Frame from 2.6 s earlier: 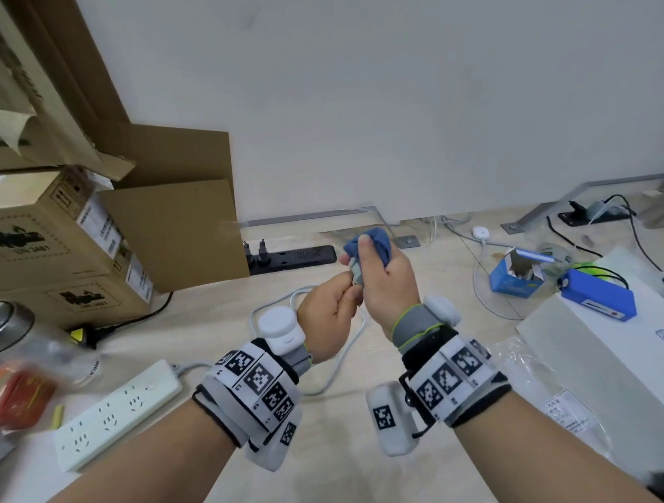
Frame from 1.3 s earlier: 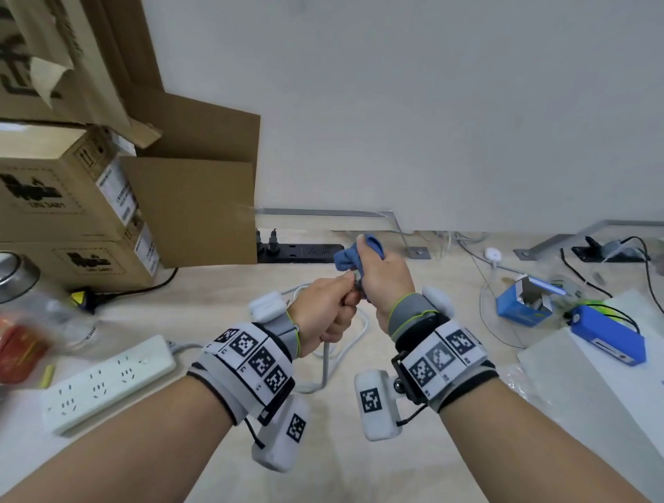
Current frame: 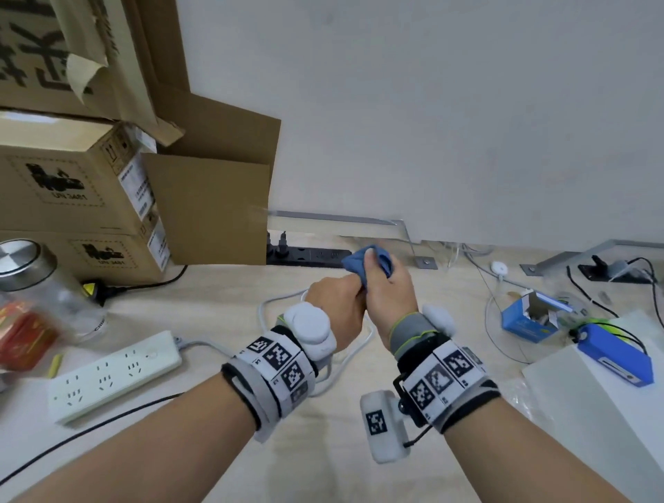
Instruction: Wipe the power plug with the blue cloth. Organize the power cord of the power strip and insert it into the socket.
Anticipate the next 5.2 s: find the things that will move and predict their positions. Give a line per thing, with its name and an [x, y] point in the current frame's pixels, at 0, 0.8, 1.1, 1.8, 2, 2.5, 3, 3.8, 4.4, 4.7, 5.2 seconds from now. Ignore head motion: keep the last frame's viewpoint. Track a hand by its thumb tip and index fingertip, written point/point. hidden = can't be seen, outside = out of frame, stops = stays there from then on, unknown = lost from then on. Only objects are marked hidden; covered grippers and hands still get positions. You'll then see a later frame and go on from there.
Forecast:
blue cloth: [367, 260] [363, 276] [381, 284] [343, 289] [357, 288] [362, 315] [314, 342] [241, 370] [192, 395] [90, 445] [75, 460]
grey power cord with plug: [337, 358] [336, 360] [330, 369] [320, 376] [320, 375] [311, 342] [309, 324] stops
left hand: [361, 289]/[356, 299] [356, 281]/[360, 307] [347, 291]/[352, 321] [332, 293]/[327, 316] [339, 294]/[336, 322] [306, 343]/[314, 358] [284, 323]/[303, 347] [216, 338]/[244, 358] [162, 378]/[165, 379] [47, 428]/[52, 430] [62, 474]/[49, 452]
right hand: [367, 247]/[361, 249] [371, 247]/[354, 259] [386, 253]/[365, 278] [343, 266]/[333, 289] [359, 263]/[352, 289] [364, 294]/[367, 318] [314, 330]/[313, 326] [249, 348]/[250, 347] [203, 379]/[207, 368] [99, 426]/[106, 412] [91, 420]/[100, 381]

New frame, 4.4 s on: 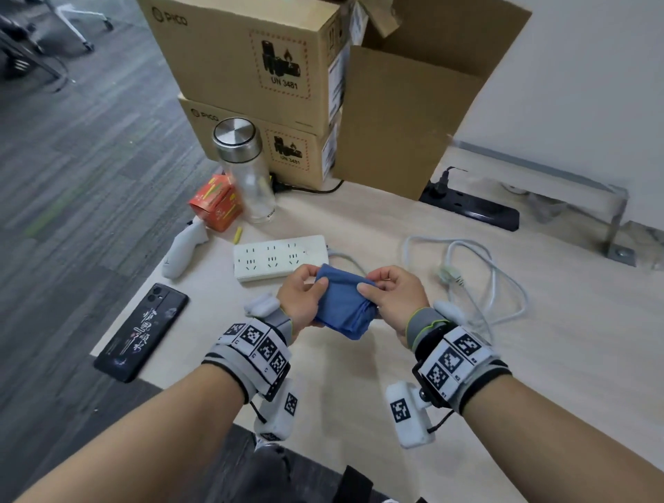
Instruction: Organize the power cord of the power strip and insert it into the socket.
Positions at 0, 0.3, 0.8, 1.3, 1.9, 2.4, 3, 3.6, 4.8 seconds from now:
blue cloth: [343, 301] [266, 308] [254, 317] [226, 293] [209, 289] stops
white power strip: [280, 257] [280, 257] [279, 259] [304, 265] [326, 274] [347, 286] [441, 370] [441, 389] [525, 427]
grey power cord with plug: [467, 280] [467, 280] [467, 280] [467, 280] [477, 296] [491, 310] [525, 310] [523, 308] [505, 278]
left hand: [325, 277]/[328, 279] [239, 283]/[241, 285] [239, 319]/[233, 300] [237, 300]/[244, 284] [342, 302]/[344, 250] [365, 313]/[360, 271] [455, 399]/[448, 347] [496, 333]/[464, 341] [532, 408]/[530, 363]
right hand: [357, 291]/[365, 282] [272, 296]/[278, 287] [261, 288]/[270, 260] [317, 280]/[313, 243] [424, 328]/[436, 311] [465, 375]/[471, 376] [473, 339]/[469, 333] [488, 392]/[496, 379] [590, 440]/[580, 408]

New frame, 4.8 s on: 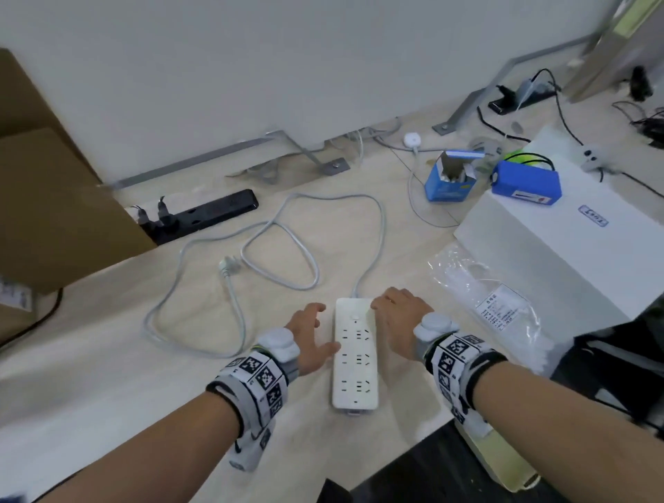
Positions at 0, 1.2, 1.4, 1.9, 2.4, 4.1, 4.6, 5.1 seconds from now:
white power strip: [355, 354] [373, 343] [424, 336] stops
grey power cord with plug: [275, 259] [275, 259] [275, 259] [275, 259] [273, 243] [282, 228] [287, 193] [312, 177]
left hand: [341, 343]/[323, 307] [397, 302]/[354, 268] [362, 292]/[331, 270] [241, 287]/[220, 283] [231, 281]/[222, 275] [247, 250]/[223, 232] [276, 210]/[264, 201] [307, 182]/[308, 186]
right hand: [388, 324]/[372, 306] [457, 253]/[460, 255] [426, 228]/[426, 227] [343, 271]/[344, 273] [360, 266]/[368, 263] [372, 225]/[381, 221] [347, 188]/[339, 194] [357, 171]/[355, 171]

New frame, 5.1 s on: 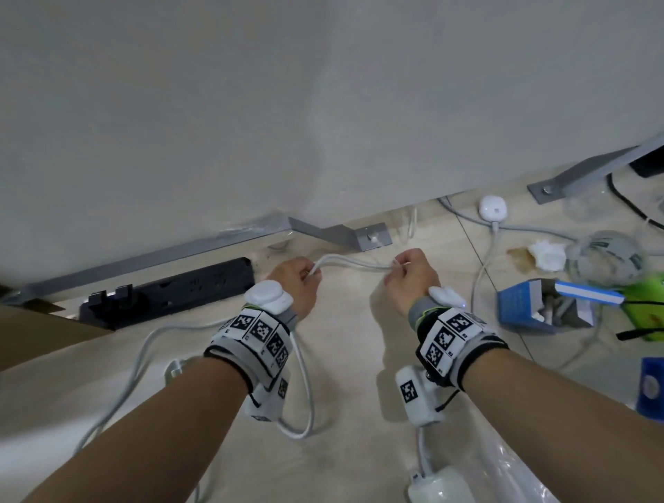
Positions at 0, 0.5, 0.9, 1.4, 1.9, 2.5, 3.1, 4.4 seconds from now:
grey power cord with plug: [327, 259] [330, 253] [307, 370] [346, 256] [348, 248] [352, 249] [322, 399] [338, 243]
thin white cable tie: [400, 264] [387, 253] [376, 245] [363, 234] [354, 231] [367, 232] [357, 229] [347, 233]
left hand: [318, 271]/[319, 274] [311, 238]/[320, 256] [333, 243]/[330, 252] [342, 245]/[345, 253] [355, 248]/[359, 255] [354, 247]/[354, 254] [354, 247]/[352, 256] [338, 246]/[344, 258]
right hand: [395, 263]/[392, 262] [368, 224]/[363, 223] [358, 223]/[355, 232] [366, 239]/[369, 254] [364, 240]/[360, 253] [371, 226]/[367, 236] [357, 236]/[357, 244] [373, 276]/[356, 240]

